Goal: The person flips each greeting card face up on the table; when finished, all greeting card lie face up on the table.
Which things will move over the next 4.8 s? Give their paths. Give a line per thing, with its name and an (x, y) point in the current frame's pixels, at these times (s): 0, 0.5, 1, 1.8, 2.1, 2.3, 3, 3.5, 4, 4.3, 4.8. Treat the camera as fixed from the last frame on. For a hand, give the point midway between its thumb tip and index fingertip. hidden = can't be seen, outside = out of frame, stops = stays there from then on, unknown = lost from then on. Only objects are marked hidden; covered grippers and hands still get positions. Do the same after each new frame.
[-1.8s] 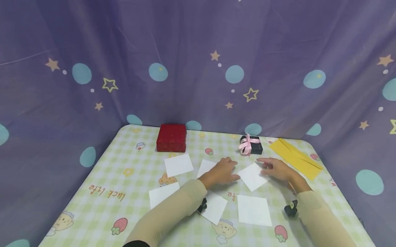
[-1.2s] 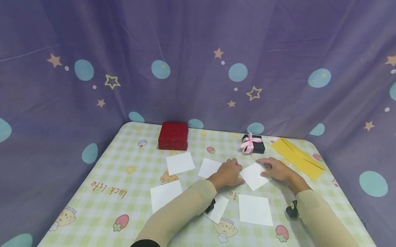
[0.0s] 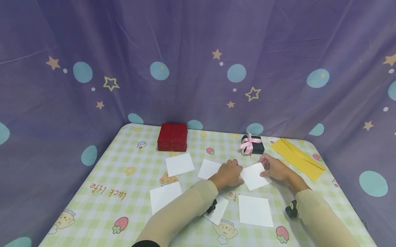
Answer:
white greeting card with red calligraphy: (255, 176) (256, 172) (255, 163) (250, 161) (251, 166) (251, 168) stops
left hand: (238, 177) (237, 171) (239, 163) (234, 161) (235, 165) (236, 167) (236, 172) (236, 171) (238, 180) (235, 191) (236, 207)
right hand: (255, 168) (257, 163) (259, 157) (256, 162) (256, 167) (257, 168) (256, 170) (255, 171) (257, 172) (259, 182) (264, 202)

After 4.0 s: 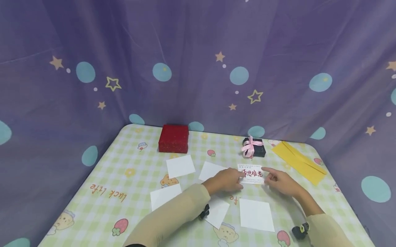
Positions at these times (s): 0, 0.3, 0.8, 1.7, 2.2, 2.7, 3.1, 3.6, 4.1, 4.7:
greeting card with red blossoms: (256, 215) (256, 215) (256, 215) (256, 215) (256, 215) (257, 214) (258, 205) (258, 189) (260, 189) (260, 197)
left hand: (239, 182) (236, 194) (237, 210) (236, 211) (235, 211) (239, 209) (242, 196) (244, 187) (244, 188) (242, 194)
right hand: (259, 175) (260, 185) (265, 205) (264, 211) (264, 210) (265, 210) (267, 202) (270, 192) (269, 190) (267, 194)

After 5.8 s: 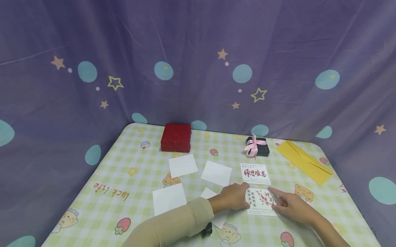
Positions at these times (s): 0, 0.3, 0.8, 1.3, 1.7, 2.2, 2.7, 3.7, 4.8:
greeting card with sunflowers: (217, 174) (217, 174) (217, 174) (217, 174) (217, 174) (219, 174) (219, 173) (219, 169) (223, 156)
left hand: (244, 197) (245, 197) (243, 195) (222, 173) (204, 167) (203, 169) (203, 169) (204, 163) (207, 155)
right hand: (266, 198) (265, 199) (264, 193) (246, 175) (230, 169) (225, 173) (225, 173) (225, 166) (228, 158)

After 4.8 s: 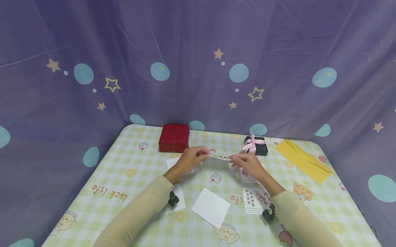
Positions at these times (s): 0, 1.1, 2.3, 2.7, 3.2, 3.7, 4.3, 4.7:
greeting card with sunflowers: (220, 156) (218, 168) (216, 171) stops
white greeting card with red calligraphy: (210, 208) (210, 208) (210, 208) (210, 208) (210, 208) (211, 208) (209, 207) (211, 194)
left hand: (205, 155) (202, 164) (203, 168) (199, 178) (197, 197) (197, 198) (197, 195) (198, 182)
right hand: (226, 158) (223, 166) (220, 169) (220, 179) (215, 202) (216, 205) (216, 201) (218, 194)

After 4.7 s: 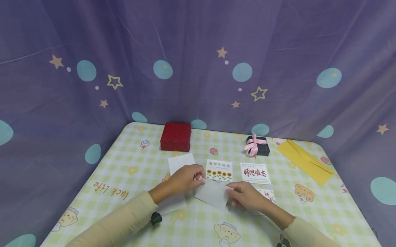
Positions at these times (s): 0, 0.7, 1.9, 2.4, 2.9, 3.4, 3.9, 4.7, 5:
white greeting card with red calligraphy: (213, 193) (217, 175) (218, 193) stops
left hand: (199, 181) (200, 171) (200, 188) (200, 190) (201, 191) (191, 176) (168, 165) stops
right hand: (219, 194) (224, 176) (223, 191) (222, 193) (222, 193) (215, 176) (195, 159) (187, 158) (187, 159)

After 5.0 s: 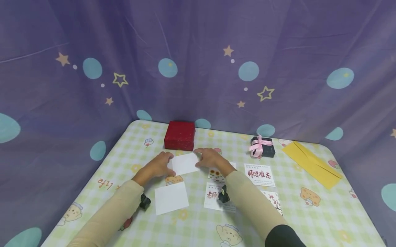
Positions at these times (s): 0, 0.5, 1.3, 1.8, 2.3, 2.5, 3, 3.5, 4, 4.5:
white greeting card with red calligraphy: (185, 163) (184, 164) (185, 159) (189, 153) (190, 158) (190, 161) (188, 163) stops
left hand: (169, 165) (169, 165) (169, 159) (172, 150) (176, 153) (175, 155) (175, 158) stops
right hand: (190, 158) (190, 158) (192, 153) (194, 151) (196, 155) (195, 158) (194, 161) stops

